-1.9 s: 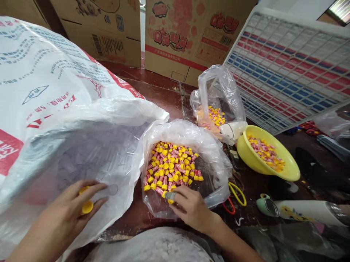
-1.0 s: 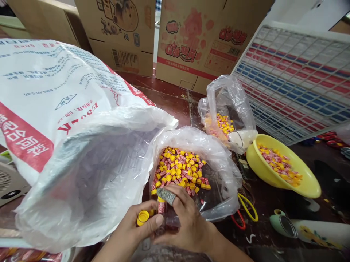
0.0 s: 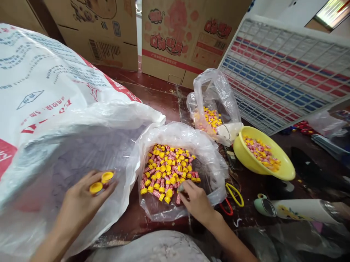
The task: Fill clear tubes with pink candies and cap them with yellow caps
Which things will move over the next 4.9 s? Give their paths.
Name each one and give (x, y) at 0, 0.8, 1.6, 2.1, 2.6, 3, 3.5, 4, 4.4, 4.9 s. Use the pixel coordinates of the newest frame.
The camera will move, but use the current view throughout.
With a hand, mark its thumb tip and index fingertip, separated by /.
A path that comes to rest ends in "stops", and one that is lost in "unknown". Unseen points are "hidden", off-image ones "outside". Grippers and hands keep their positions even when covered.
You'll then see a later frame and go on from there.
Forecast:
filled candy tube with yellow cap: (96, 189) outside hidden hidden hidden hidden hidden hidden hidden hidden
clear plastic tube: hidden (163, 251) (151, 232) hidden hidden hidden hidden hidden hidden hidden
pink candy with yellow cap: (179, 196) (180, 190) (149, 217) hidden hidden hidden hidden hidden hidden hidden
clear plastic tube: hidden hidden hidden hidden hidden hidden (108, 182) (142, 221) (133, 214) (89, 214)
pink candy with yellow cap: hidden hidden hidden hidden hidden hidden (172, 197) (143, 207) (135, 206) (92, 211)
left hand: (117, 181)/(114, 179) (149, 252)/(166, 234) (141, 243)/(153, 226) unknown
right hand: (179, 194)/(179, 192) (178, 188)/(180, 187) outside/(145, 210) unknown

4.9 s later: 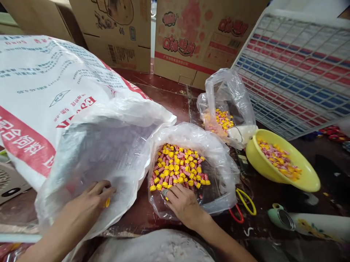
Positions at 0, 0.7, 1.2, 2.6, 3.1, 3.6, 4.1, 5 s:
large white printed sack: (85, 122) (85, 122) (85, 122) (85, 122) (85, 122) (85, 122) (85, 122) (78, 99)
clear plastic tube: (105, 204) (141, 220) (139, 208) (119, 208) (134, 218) hidden hidden hidden
pink candy with yellow cap: (107, 202) (141, 214) (139, 201) (121, 203) (134, 211) outside hidden hidden
clear plastic tube: hidden (158, 222) (157, 207) (131, 200) (146, 209) hidden hidden hidden
pink candy with yellow cap: hidden (159, 203) (158, 192) (133, 195) (147, 203) outside hidden hidden
clear plastic tube: hidden hidden hidden (142, 193) (156, 217) hidden hidden hidden
pink candy with yellow cap: hidden hidden hidden (179, 190) (156, 200) outside hidden hidden
left hand: (106, 196)/(116, 195) (163, 209)/(161, 213) (161, 197)/(162, 197) (141, 198)/(140, 194) (157, 208)/(155, 210) outside outside (49, 83)/(47, 67)
right hand: (167, 200)/(167, 201) (151, 240)/(157, 197) (146, 227)/(158, 190) (182, 191)/(185, 187) (146, 234)/(153, 193) (168, 197)/(165, 187) unknown

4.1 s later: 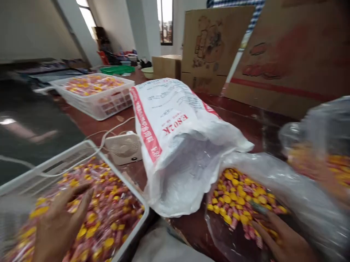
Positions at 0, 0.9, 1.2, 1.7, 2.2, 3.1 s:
large white printed sack: (180, 135) (190, 116) (179, 132) (185, 135) stops
clear plastic tube: hidden hidden hidden hidden (184, 182) (232, 226)
left hand: (99, 193)/(96, 189) (183, 106)/(183, 97) (159, 151)/(159, 138) (174, 168)/(177, 170) (194, 188)/(187, 179) (246, 233)/(242, 223)

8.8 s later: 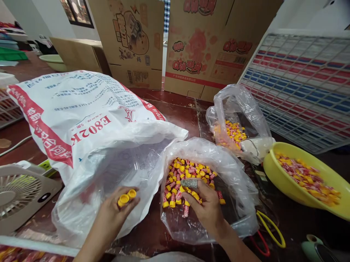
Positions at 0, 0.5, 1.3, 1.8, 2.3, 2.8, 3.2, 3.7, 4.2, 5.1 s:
clear plastic tube: (122, 205) (140, 227) hidden hidden hidden hidden hidden hidden hidden hidden
pink candy with yellow cap: (124, 199) (140, 220) hidden hidden hidden hidden hidden hidden hidden hidden
clear plastic tube: (130, 199) (151, 223) hidden hidden hidden hidden hidden hidden hidden hidden
pink candy with yellow cap: (132, 194) (151, 217) hidden hidden hidden hidden hidden hidden hidden hidden
pink candy with yellow cap: (180, 192) (162, 210) hidden hidden hidden hidden hidden hidden hidden hidden
clear plastic tube: hidden hidden hidden hidden (127, 195) (169, 219) (174, 222) (150, 206) (144, 186) (161, 217)
pink candy with yellow cap: hidden hidden hidden hidden hidden (186, 212) (176, 212) (152, 198) (146, 186) (160, 209)
left hand: (139, 195)/(138, 193) (162, 222)/(165, 219) unknown
right hand: (183, 191)/(184, 189) (153, 246)/(159, 202) unknown

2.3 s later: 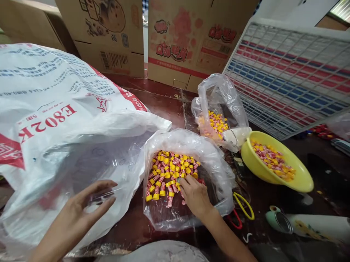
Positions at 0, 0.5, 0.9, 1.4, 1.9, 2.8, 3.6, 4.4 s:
clear plastic tube: (102, 195) (150, 213) (153, 216) (126, 204) (124, 183) (138, 214) hidden (139, 225)
pink candy with yellow cap: hidden (166, 205) (155, 207) (129, 195) (126, 182) (137, 206) (130, 169) (141, 218)
clear plastic tube: hidden hidden hidden hidden hidden (154, 227) hidden (150, 218)
pink candy with yellow cap: hidden hidden hidden hidden hidden (154, 210) (132, 165) (152, 211)
pink candy with yellow cap: hidden hidden hidden hidden hidden hidden (171, 198) (162, 206)
left hand: (116, 196)/(114, 187) (160, 218)/(162, 205) (160, 213)/(163, 208) (138, 198)/(136, 200) (120, 180)/(129, 177) (157, 209)/(162, 207) (126, 170)/(130, 167) (163, 221)/(163, 218)
right hand: (183, 184)/(181, 187) (175, 195)/(179, 206) (154, 225)/(157, 206) (164, 211)/(171, 181) (178, 193)/(177, 192) (139, 242)/(150, 202) (171, 198)/(173, 194) (163, 212)/(162, 197)

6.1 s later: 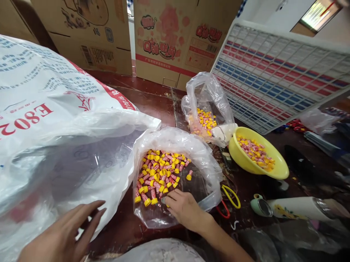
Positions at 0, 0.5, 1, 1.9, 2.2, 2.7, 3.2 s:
clear plastic tube: hidden hidden hidden (101, 175) (124, 179) (159, 230) (136, 221)
pink candy with yellow cap: hidden hidden hidden (170, 186) (157, 192) (177, 231) (175, 220)
right hand: (168, 210)/(167, 209) (212, 123)/(215, 117) (191, 179)/(187, 176) (176, 186)/(178, 188) (163, 188)/(164, 187) (166, 219)/(167, 218) (169, 214)/(176, 208)

